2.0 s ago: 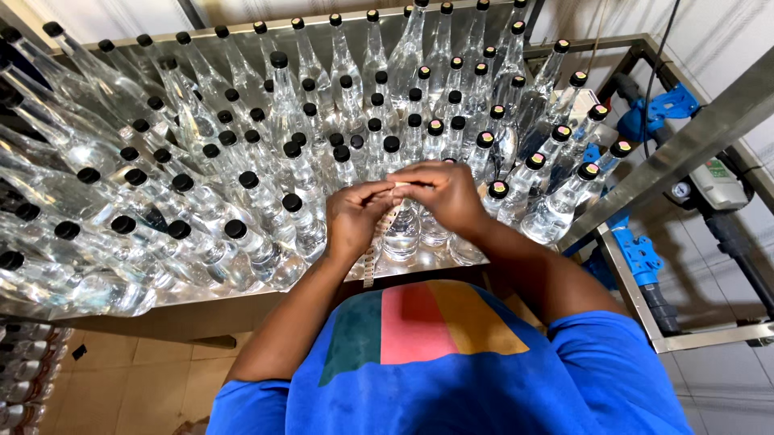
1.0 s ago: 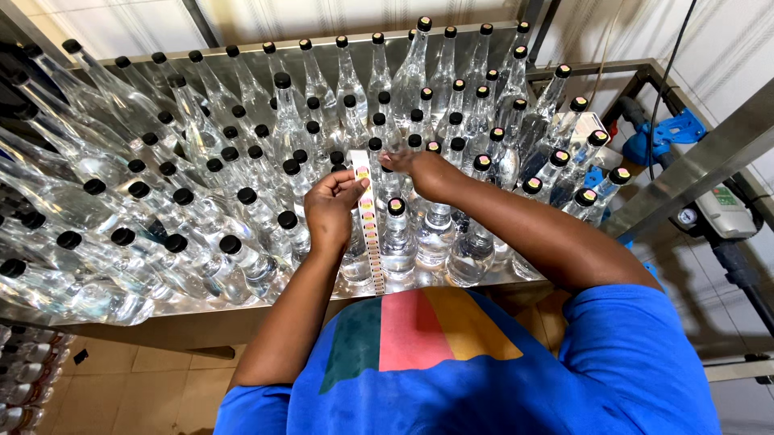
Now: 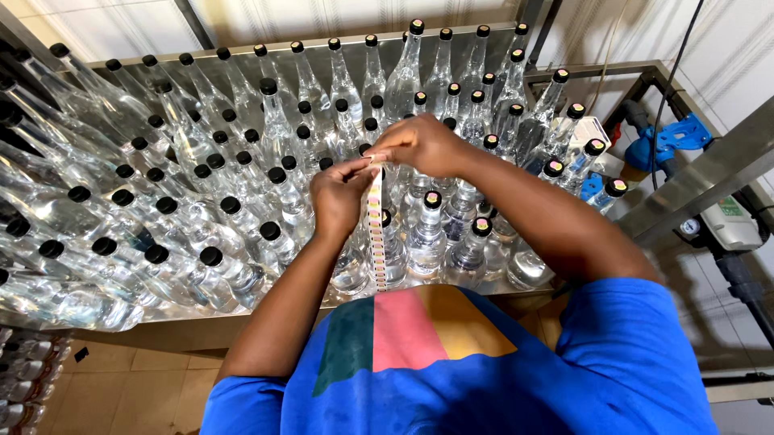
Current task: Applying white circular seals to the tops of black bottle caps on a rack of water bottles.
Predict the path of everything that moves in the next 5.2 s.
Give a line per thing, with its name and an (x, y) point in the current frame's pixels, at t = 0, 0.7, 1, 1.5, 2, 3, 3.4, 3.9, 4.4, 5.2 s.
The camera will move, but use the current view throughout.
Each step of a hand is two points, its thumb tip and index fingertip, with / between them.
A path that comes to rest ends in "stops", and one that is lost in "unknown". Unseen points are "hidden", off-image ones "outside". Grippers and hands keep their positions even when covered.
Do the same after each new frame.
white backing strip of round stickers: (375, 217) (368, 192) stops
left hand: (379, 173)/(373, 162) (375, 139)/(374, 125) (380, 137)/(376, 132) (379, 143)/(379, 129) (373, 143)/(371, 136) (373, 138)/(371, 136) (373, 135)/(371, 129) (378, 141)/(379, 135) (370, 140)/(368, 139) (366, 137)/(367, 139)
right hand: (378, 157)/(369, 155) (391, 102)/(385, 108) (379, 136)/(377, 126) (393, 105)/(385, 110) (425, 126)/(407, 115) (403, 114)/(402, 94) (371, 131)/(367, 122) (387, 119)/(382, 123) (419, 151)/(401, 144) (431, 149)/(406, 146)

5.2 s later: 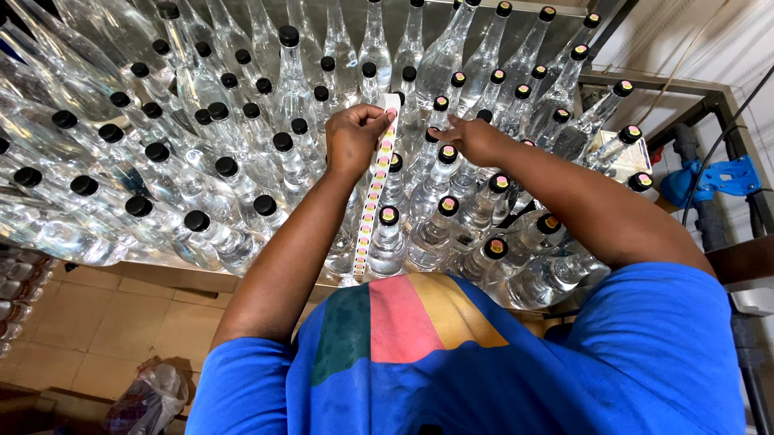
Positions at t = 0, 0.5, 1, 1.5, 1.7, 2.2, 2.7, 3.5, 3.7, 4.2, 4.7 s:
white backing strip of round stickers: (376, 184) (373, 186) (360, 197) (358, 197) (360, 194) (362, 193) (365, 189) (365, 193) (365, 191) (366, 188) (368, 185)
left hand: (389, 117)/(390, 119) (395, 113)/(395, 121) (406, 133)/(414, 118) (404, 129)/(405, 116) (403, 133)/(406, 127) (403, 130)/(403, 134) (402, 126)/(402, 131) (412, 129)/(406, 139) (413, 131)/(412, 128) (406, 124)/(406, 125) (405, 123)/(403, 125)
right hand: (457, 141)/(431, 132) (395, 128)/(391, 102) (418, 112)/(410, 110) (477, 144)/(476, 144) (493, 148)/(478, 140) (502, 156)/(481, 146) (501, 153)/(491, 145) (410, 116)/(405, 121) (428, 104)/(422, 112) (496, 108)/(486, 104) (516, 129)/(483, 108)

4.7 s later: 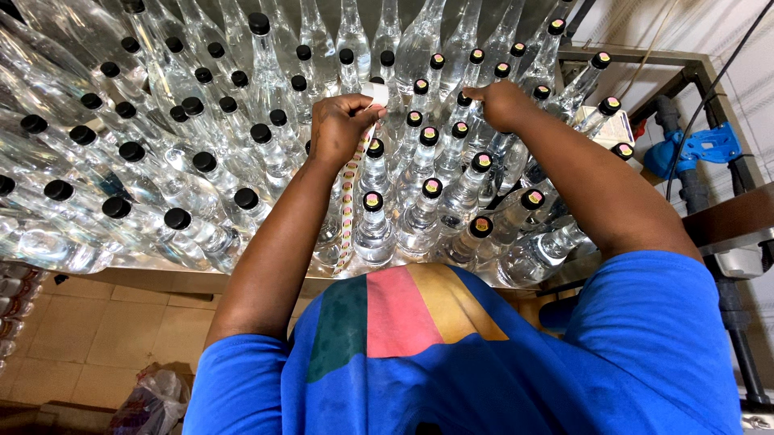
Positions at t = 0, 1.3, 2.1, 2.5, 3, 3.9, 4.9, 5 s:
white backing strip of round stickers: (351, 174) (265, 231) (286, 264) (282, 262) (286, 260) (280, 272) (297, 231) (295, 229)
left hand: (383, 108)/(382, 111) (291, 232)/(287, 227) (290, 257)/(289, 247) (289, 238)/(285, 227) (291, 235)/(287, 224) (292, 236)/(290, 227) (292, 218)/(292, 211) (288, 216)/(288, 208)
right hand: (496, 109)/(462, 89) (265, 260)/(257, 231) (298, 244)/(287, 233) (316, 212)/(305, 195) (318, 213)/(314, 193) (290, 209)/(286, 209) (351, 173)/(309, 152) (344, 173)/(315, 150)

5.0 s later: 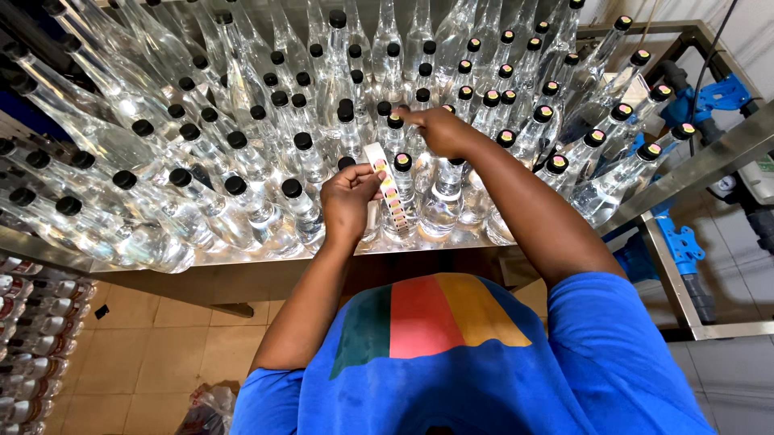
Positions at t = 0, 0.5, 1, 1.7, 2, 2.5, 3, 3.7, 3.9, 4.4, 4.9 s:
white backing strip of round stickers: (387, 187) (393, 182) (382, 156) (375, 151) (379, 149) (389, 148) (393, 116) (388, 135) (388, 137) (387, 147) (394, 138)
left hand: (381, 175)/(379, 169) (392, 153)/(384, 139) (384, 134)/(374, 118) (372, 135)/(361, 129) (376, 133)/(366, 129) (380, 122)/(373, 119) (398, 117)/(394, 112) (388, 127)/(382, 130) (386, 128)/(381, 130) (378, 125)/(378, 128) (398, 112)/(387, 105)
right hand: (423, 134)/(394, 117) (388, 148)/(383, 136) (415, 79)/(408, 78) (403, 110)/(376, 107) (409, 113)/(379, 108) (385, 116)/(374, 106) (398, 78)/(392, 86) (419, 106)/(401, 113) (420, 111)/(401, 115) (415, 94)/(409, 95) (395, 106)/(388, 100)

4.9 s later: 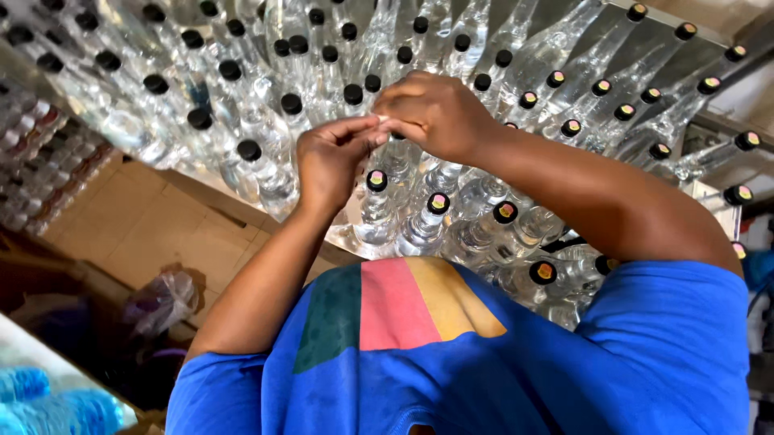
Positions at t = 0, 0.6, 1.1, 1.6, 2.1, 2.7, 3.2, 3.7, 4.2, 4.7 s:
white backing strip of round stickers: (364, 160) (361, 116) (354, 114) (353, 109) (372, 129) (363, 122) (362, 120) (357, 123) (363, 124) (346, 126)
left hand: (383, 133)/(377, 119) (364, 121)/(365, 112) (358, 114)/(355, 103) (359, 105)/(356, 96) (372, 114)/(378, 106) (363, 117)/(361, 103) (363, 116)/(361, 102) (350, 99)/(353, 99) (358, 111)/(362, 98) (342, 118)/(341, 107)
right hand: (379, 127)/(374, 116) (477, 123)/(459, 110) (480, 127)/(458, 112) (403, 86)/(391, 68) (378, 107)/(364, 96) (497, 102)/(485, 79) (493, 110)/(476, 86) (384, 101)/(377, 59) (370, 91)/(364, 90) (464, 54)/(459, 28)

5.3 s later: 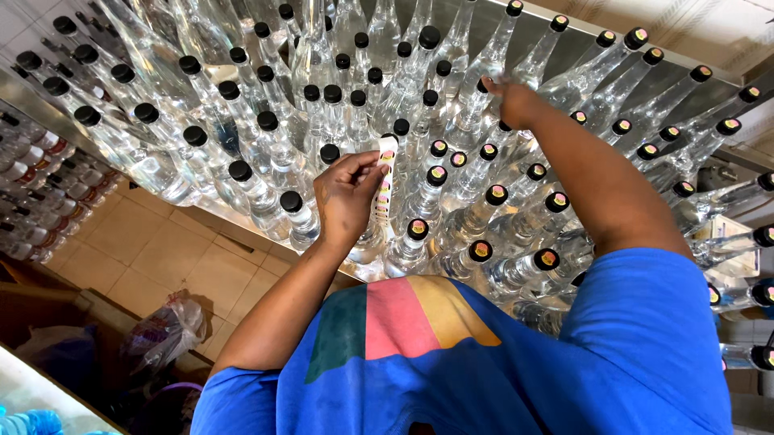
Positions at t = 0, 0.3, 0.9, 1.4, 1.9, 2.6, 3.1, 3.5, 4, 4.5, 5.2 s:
white backing strip of round stickers: (385, 179) (383, 171) (401, 163) (377, 173) (376, 169) (377, 166) (387, 192) (333, 163) (99, 277) (228, 203) (353, 250)
left hand: (384, 166)/(382, 155) (371, 152)/(374, 150) (401, 166)/(405, 153) (371, 158)/(369, 146) (369, 155)/(363, 142) (369, 151)/(371, 148) (400, 168)/(400, 161) (311, 142)/(306, 124) (95, 328)/(52, 320) (285, 207)/(292, 200) (344, 230)/(355, 221)
right hand: (509, 116)/(486, 76) (417, 127)/(425, 99) (428, 131)/(422, 131) (534, 114)/(523, 95) (535, 117)/(521, 94) (463, 106)/(454, 91) (400, 166)/(392, 154) (394, 146)/(384, 131) (408, 152)/(385, 142) (378, 170)/(365, 142) (356, 206)/(348, 211)

